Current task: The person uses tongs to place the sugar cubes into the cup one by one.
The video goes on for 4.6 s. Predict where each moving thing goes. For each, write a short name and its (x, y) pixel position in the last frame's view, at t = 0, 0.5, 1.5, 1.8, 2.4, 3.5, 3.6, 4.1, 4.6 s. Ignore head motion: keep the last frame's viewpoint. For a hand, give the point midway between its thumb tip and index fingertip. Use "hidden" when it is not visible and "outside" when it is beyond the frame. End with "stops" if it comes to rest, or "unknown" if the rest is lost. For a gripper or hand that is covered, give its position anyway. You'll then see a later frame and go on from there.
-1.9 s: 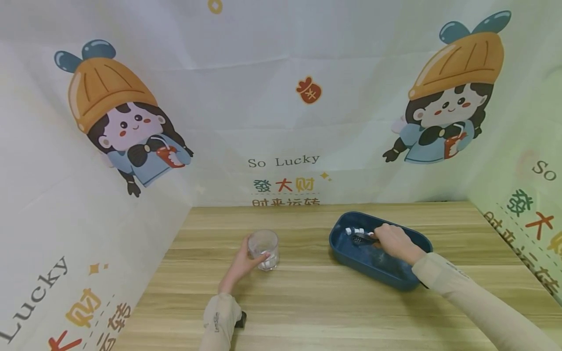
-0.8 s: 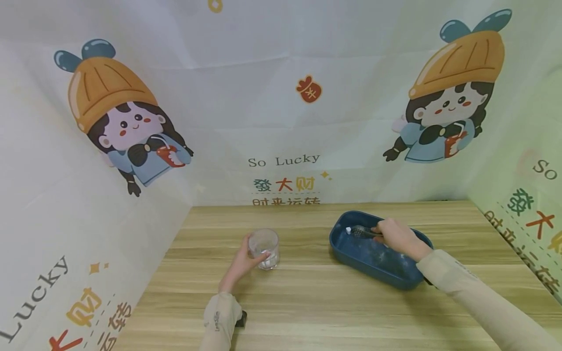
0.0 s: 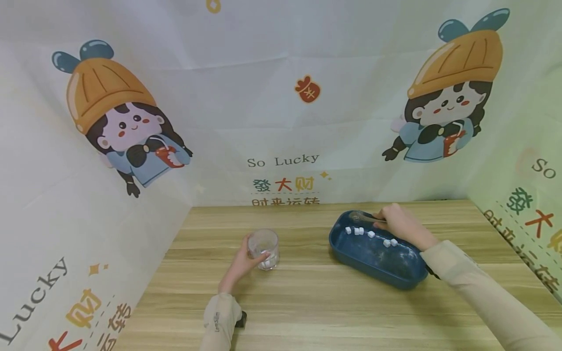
metal tongs: (366, 218) (353, 215) (317, 224) (313, 226) (303, 227) (273, 226) stops
white sugar cube: hidden hidden (304, 226) (299, 227) (290, 229) (260, 228) (258, 229) hidden hidden
right hand: (359, 218) (346, 216) (315, 226) (309, 225) (303, 229) (275, 225) stops

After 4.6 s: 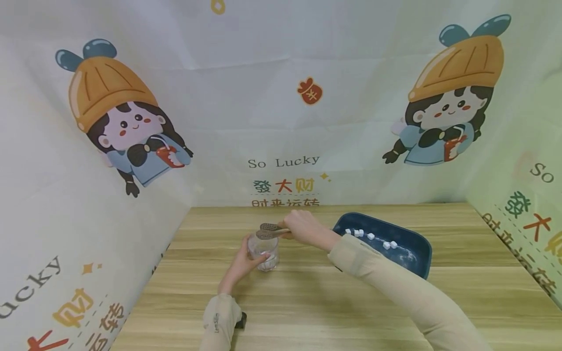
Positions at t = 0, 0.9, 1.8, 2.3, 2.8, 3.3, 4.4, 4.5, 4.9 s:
metal tongs: (274, 231) (293, 227) (327, 217) (350, 218) (370, 223) (387, 226) (398, 237) stops
right hand: (276, 230) (289, 225) (321, 218) (342, 217) (361, 220) (378, 226) (388, 237) stops

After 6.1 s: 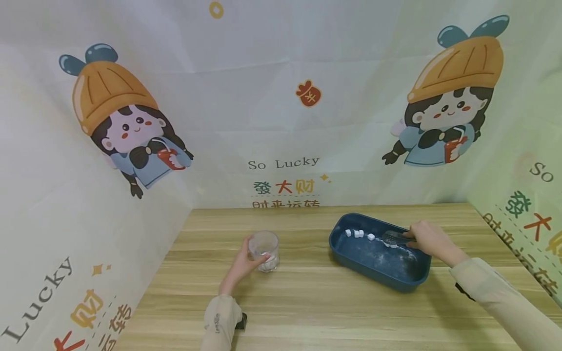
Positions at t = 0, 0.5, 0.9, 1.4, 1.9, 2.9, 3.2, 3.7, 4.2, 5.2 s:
metal tongs: (399, 237) (397, 232) (393, 223) (383, 215) (365, 211) (311, 218) (298, 222) (280, 229) (275, 236) (286, 238)
white sugar cube: hidden (383, 237) (378, 227) (366, 218) (346, 215) (293, 223) (281, 226) (264, 234) (259, 250) hidden
right hand: (391, 238) (389, 230) (385, 223) (375, 216) (357, 211) (308, 217) (297, 221) (280, 227) (275, 233) (284, 236)

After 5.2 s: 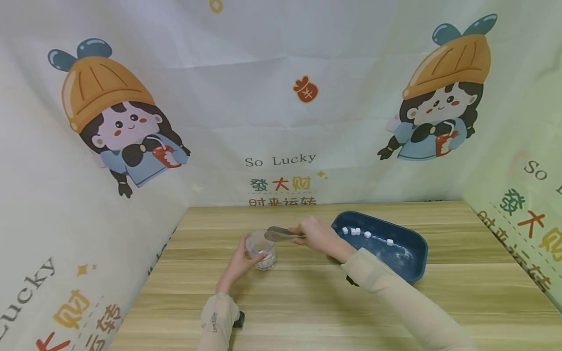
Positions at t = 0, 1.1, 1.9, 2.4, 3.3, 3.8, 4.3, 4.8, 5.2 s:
metal tongs: (284, 234) (329, 224) (374, 221) (390, 224) (400, 235) (399, 236) (397, 236) (398, 235) (398, 230)
right hand: (282, 231) (323, 224) (364, 220) (381, 225) (390, 235) stops

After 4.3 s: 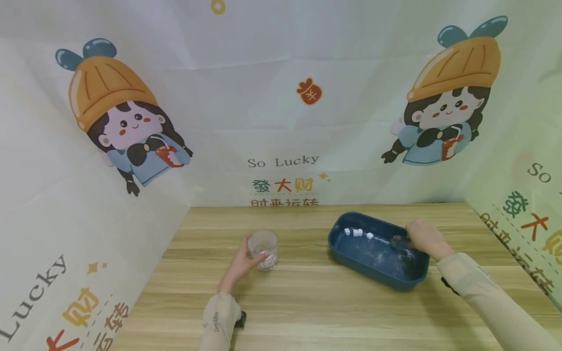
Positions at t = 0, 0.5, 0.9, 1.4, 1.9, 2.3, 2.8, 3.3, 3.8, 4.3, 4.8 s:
metal tongs: (400, 239) (401, 237) (401, 233) (400, 231) (394, 224) (380, 214) (348, 208) (313, 211) (292, 219) (277, 227) (275, 233)
white sugar cube: hidden hidden hidden (388, 233) (379, 223) (365, 214) (333, 208) (299, 212) (278, 220) (263, 229) (264, 251)
right hand: (394, 238) (393, 237) (392, 234) (392, 233) (386, 224) (372, 216) (343, 209) (311, 212) (291, 219) (278, 227) (276, 232)

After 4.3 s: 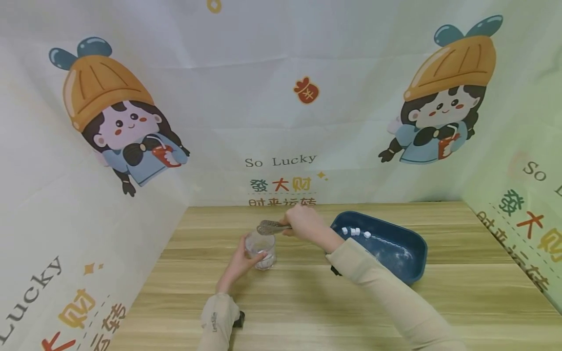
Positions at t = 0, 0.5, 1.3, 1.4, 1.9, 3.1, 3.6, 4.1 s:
metal tongs: (274, 227) (273, 233) (284, 231) (287, 230) (301, 226) (345, 217) (357, 217) (362, 226)
white sugar cube: (261, 229) (261, 251) stops
right hand: (275, 227) (273, 231) (282, 229) (285, 228) (298, 226) (342, 223) (356, 222) (360, 227)

